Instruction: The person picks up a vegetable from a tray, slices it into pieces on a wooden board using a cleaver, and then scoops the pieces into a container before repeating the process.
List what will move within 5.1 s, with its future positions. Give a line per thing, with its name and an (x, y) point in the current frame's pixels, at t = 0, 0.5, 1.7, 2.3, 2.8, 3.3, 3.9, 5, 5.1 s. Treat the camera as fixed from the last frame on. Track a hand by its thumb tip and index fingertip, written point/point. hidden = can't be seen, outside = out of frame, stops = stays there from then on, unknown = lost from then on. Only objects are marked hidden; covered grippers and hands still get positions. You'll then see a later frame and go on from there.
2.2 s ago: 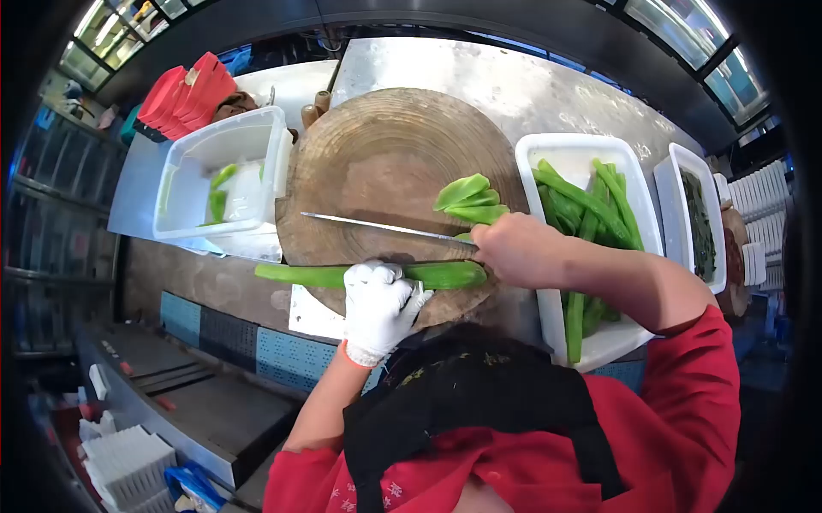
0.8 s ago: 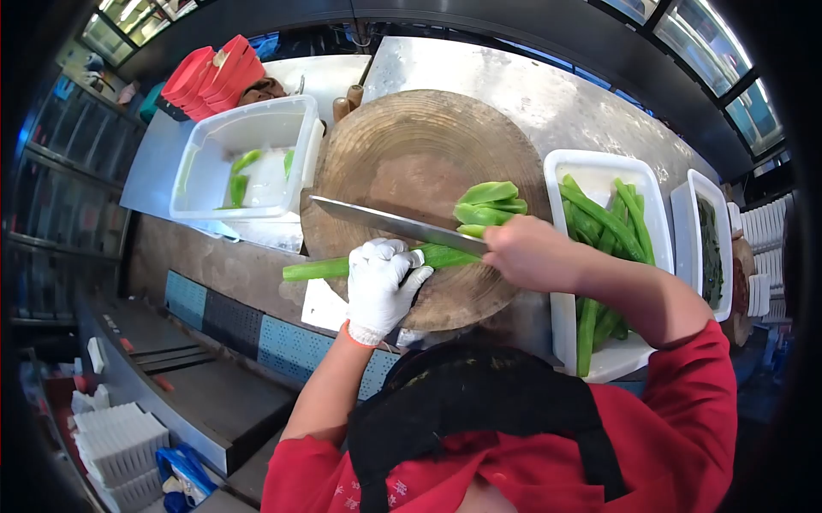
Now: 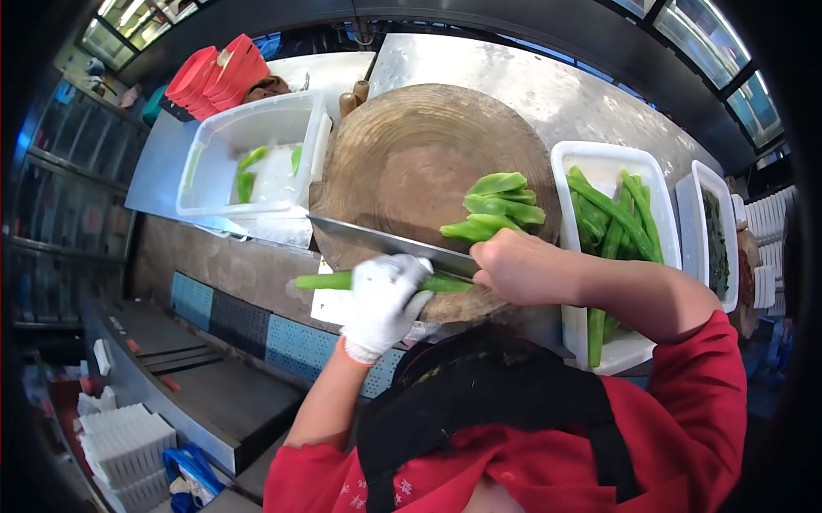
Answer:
steel cleaver: (405, 248) (429, 211) (419, 252) (415, 249) (399, 255) (390, 277) (599, 208) (461, 229) (415, 196)
long green vegetable: (383, 281) (407, 256) (425, 275) (433, 276) (434, 293) (418, 298) hidden hidden hidden
bunch of green vegetable slices: (498, 206) (498, 206) (498, 206) (498, 206) (498, 206) (498, 206) (489, 224) (457, 147) (404, 114)
left hand: (427, 292)/(426, 271) (427, 270)/(419, 256) (430, 290)/(420, 278) (409, 287)/(410, 273) (411, 316)/(419, 307) (409, 322)/(418, 309) (468, 301)/(502, 240) (454, 187)/(451, 101) (400, 152)/(378, 62)
right hand: (476, 279)/(489, 271) (511, 248)/(520, 243) (496, 288)/(511, 278) (501, 279)/(514, 273) (469, 282)/(483, 272) (464, 307)/(482, 295) (609, 280)/(612, 285) (453, 276)/(460, 278) (418, 243)/(424, 245)

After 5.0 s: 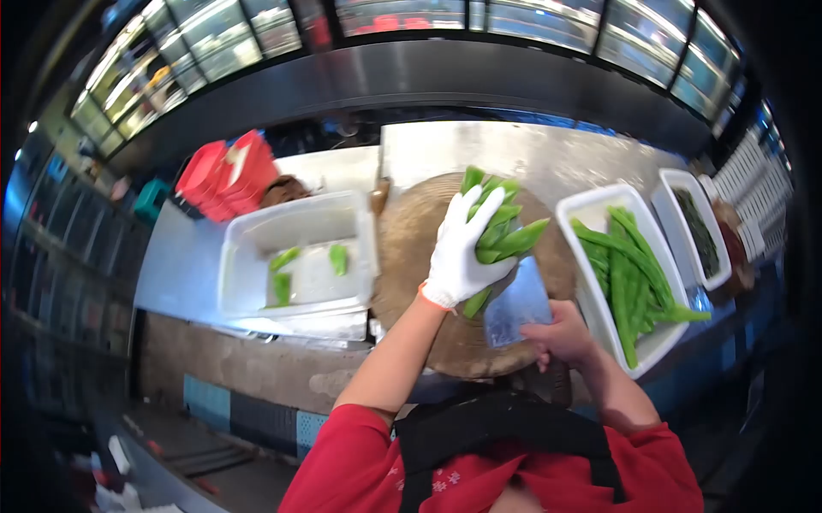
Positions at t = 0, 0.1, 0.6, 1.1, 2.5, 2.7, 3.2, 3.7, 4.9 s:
steel cleaver: (516, 292) (485, 275) (416, 247) (714, 310) (510, 273) (489, 272) (512, 271) (497, 282) (503, 285)
long green vegetable: hidden hidden hidden (657, 247) (467, 294) (462, 295) (470, 310) (462, 328) (472, 319)
bunch of green vegetable slices: (495, 228) (455, 208) (311, 273) stops
left hand: (505, 261)/(499, 194) (467, 241)/(449, 169) (308, 229)/(287, 218) (635, 262)/(644, 241) (504, 287)/(492, 282) (504, 293)/(491, 285) (507, 309)/(501, 303) (496, 326)/(486, 324) (501, 321)/(499, 313)
right hand: (519, 330)/(524, 330) (496, 310)/(500, 311) (452, 296)/(452, 299) (697, 361)/(696, 360) (588, 272)/(591, 264) (568, 276)/(564, 272) (575, 283)/(584, 277) (561, 293)/(564, 290) (568, 287)/(575, 282)

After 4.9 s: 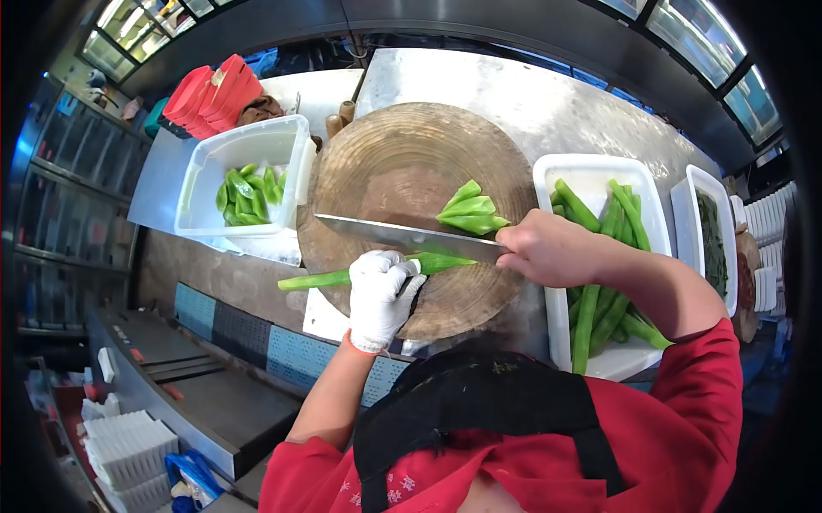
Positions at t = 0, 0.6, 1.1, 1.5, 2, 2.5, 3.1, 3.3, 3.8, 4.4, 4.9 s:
steel cleaver: (417, 240) (396, 256) (391, 251) (395, 248) (377, 264) (358, 278) (367, 261) (365, 276) (344, 278) (356, 289) (325, 253)
long green vegetable: (378, 271) (368, 290) (363, 295) (380, 284) (381, 293) (365, 308) (393, 293) (392, 294) (385, 302) (385, 312) (384, 317)
left hand: (421, 280)/(415, 271) (408, 299)/(395, 296) (378, 305)/(380, 275) (408, 292)/(402, 287) (378, 304)/(373, 295) (382, 315)/(379, 309) (379, 301)/(379, 293) (377, 300)/(374, 301) (377, 313)/(377, 313) (369, 325)/(374, 320) (379, 336)/(374, 317)
right hand: (503, 264)/(516, 260) (473, 284)/(488, 274) (466, 273)/(476, 265) (481, 279)/(493, 271) (452, 286)/(465, 279) (429, 300)/(441, 291) (454, 283)/(470, 278) (448, 294)/(466, 288) (415, 295)/(431, 291) (432, 315)/(446, 301) (397, 292)/(412, 281)

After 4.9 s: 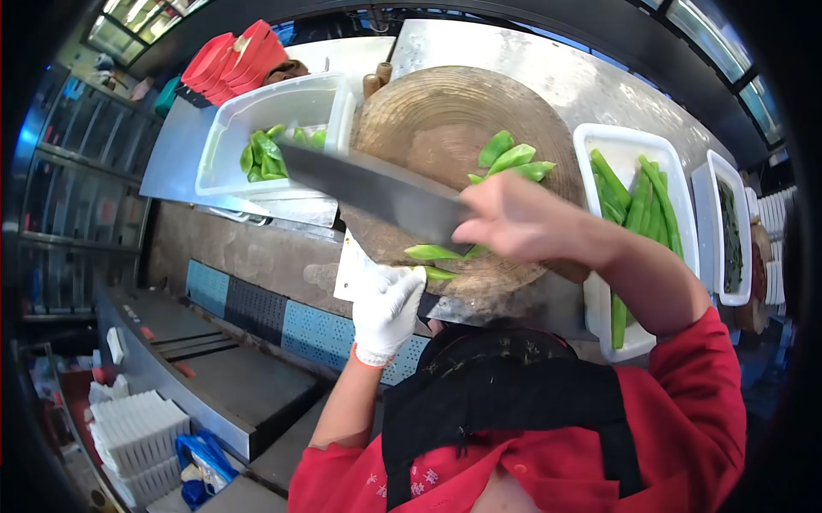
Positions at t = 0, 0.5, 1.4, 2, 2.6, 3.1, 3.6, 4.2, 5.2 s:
steel cleaver: (383, 196) (587, 240) (397, 132) (631, 176) (731, 351) (726, 341) (608, 154) (463, 171) (448, 198)
long green vegetable: hidden hidden hidden hidden (699, 234) (680, 214) (437, 189) (419, 190) (415, 228)
bunch of green vegetable slices: (511, 167) (519, 187) (364, 82) (281, 150) stops
left hand: (425, 295)/(422, 274) (501, 254)/(550, 190) (364, 98)/(307, 46) (496, 144)/(522, 112) (625, 167)/(645, 146) (665, 246)/(676, 235) (441, 208)/(452, 172) (456, 202)/(444, 190) (420, 232)/(410, 211)
right hand: (463, 238)/(475, 229) (588, 303)/(591, 308) (418, 193)/(420, 194) (619, 252)/(620, 257) (703, 377)/(701, 383) (695, 376)/(692, 377) (637, 239)/(639, 240) (558, 192)/(568, 187) (522, 226)/(535, 219)

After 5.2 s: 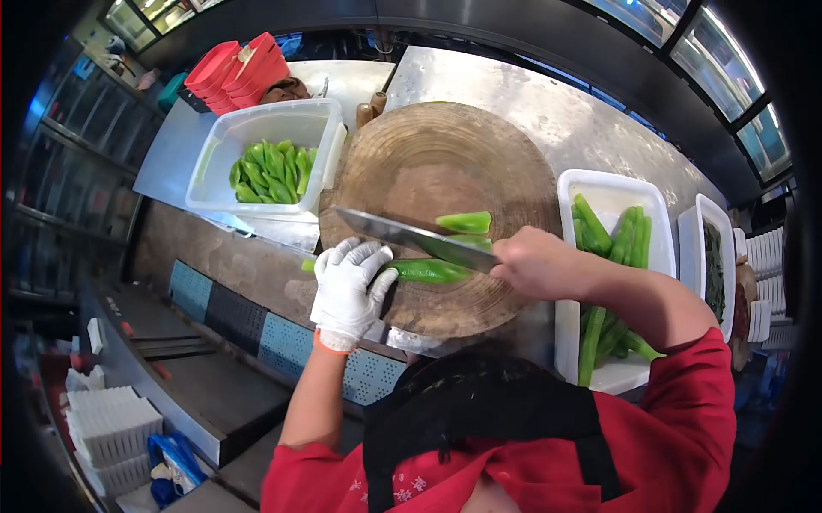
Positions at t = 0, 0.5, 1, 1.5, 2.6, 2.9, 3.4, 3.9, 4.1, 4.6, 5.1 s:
steel cleaver: (424, 241) (412, 246) (419, 257) (414, 267) (383, 300) (413, 245) (551, 293) (421, 257) (359, 216) (666, 352) (686, 384)
long green vegetable: (388, 269) (408, 275) (423, 286) (424, 304) (412, 319) (428, 317) hidden hidden hidden hidden hidden
long green vegetable: hidden hidden hidden hidden hidden hidden hidden hidden hidden (626, 254) (651, 227)
bunch of green vegetable slices: (465, 227) (465, 227) (465, 227) (465, 227) (465, 227) (465, 227) (487, 253) (397, 175) (267, 124) (273, 168) (273, 168)
left hand: (394, 271)/(386, 251) (431, 288)/(422, 275) (416, 295)/(414, 285) (388, 311)/(385, 300) (402, 335)/(411, 330) (414, 335)/(420, 322) (485, 311)/(520, 255) (419, 202)/(388, 151) (289, 133)/(260, 110) (606, 285)/(628, 275) (662, 255)/(670, 244)
right hand: (493, 273)/(507, 266) (487, 282)/(500, 274) (507, 292)/(520, 288) (493, 293)/(505, 288) (457, 328)/(470, 319) (485, 293)/(494, 287) (555, 355)/(557, 359) (438, 302)/(442, 304) (401, 289)/(405, 290) (630, 406)/(626, 406) (648, 424)/(645, 429)

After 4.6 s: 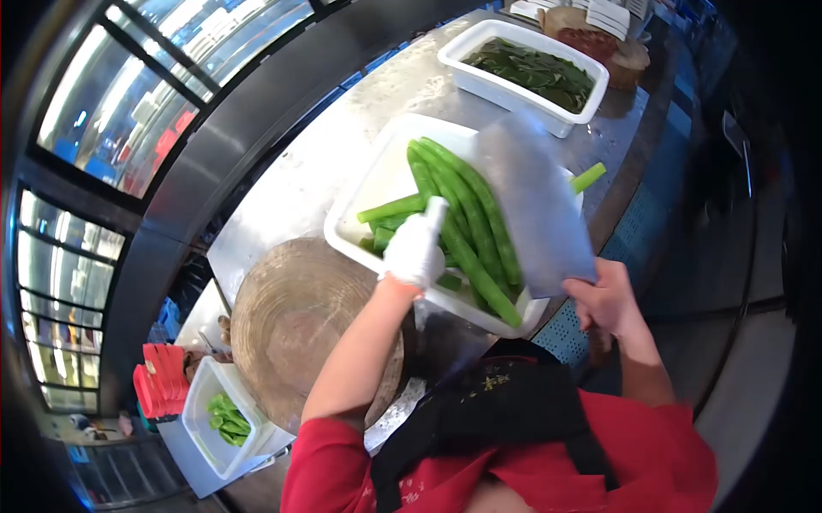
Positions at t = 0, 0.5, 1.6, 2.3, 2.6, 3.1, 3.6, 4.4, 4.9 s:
steel cleaver: (537, 208) (600, 184) (311, 336) (301, 353) (309, 361) (304, 370) (309, 379) (311, 374) (310, 394)
long green vegetable: (417, 205) (369, 197) (288, 396) (299, 395) (302, 403) (310, 412) (307, 421) (304, 418) (315, 430)
left hand: (436, 242)/(440, 211) (406, 192)/(396, 179) (314, 374)/(294, 374) (333, 368)/(319, 373) (345, 374)/(331, 380) (348, 394)/(327, 393) (345, 405)/(319, 393) (338, 386)/(324, 386) (356, 402)/(344, 414)
right hand: (566, 283)/(565, 285) (614, 257)/(618, 262) (366, 301)/(373, 286) (353, 319)/(357, 313) (357, 332)/(362, 315) (358, 352)/(366, 335) (356, 364)/(365, 348) (361, 347)/(369, 332) (359, 371)/(369, 353)

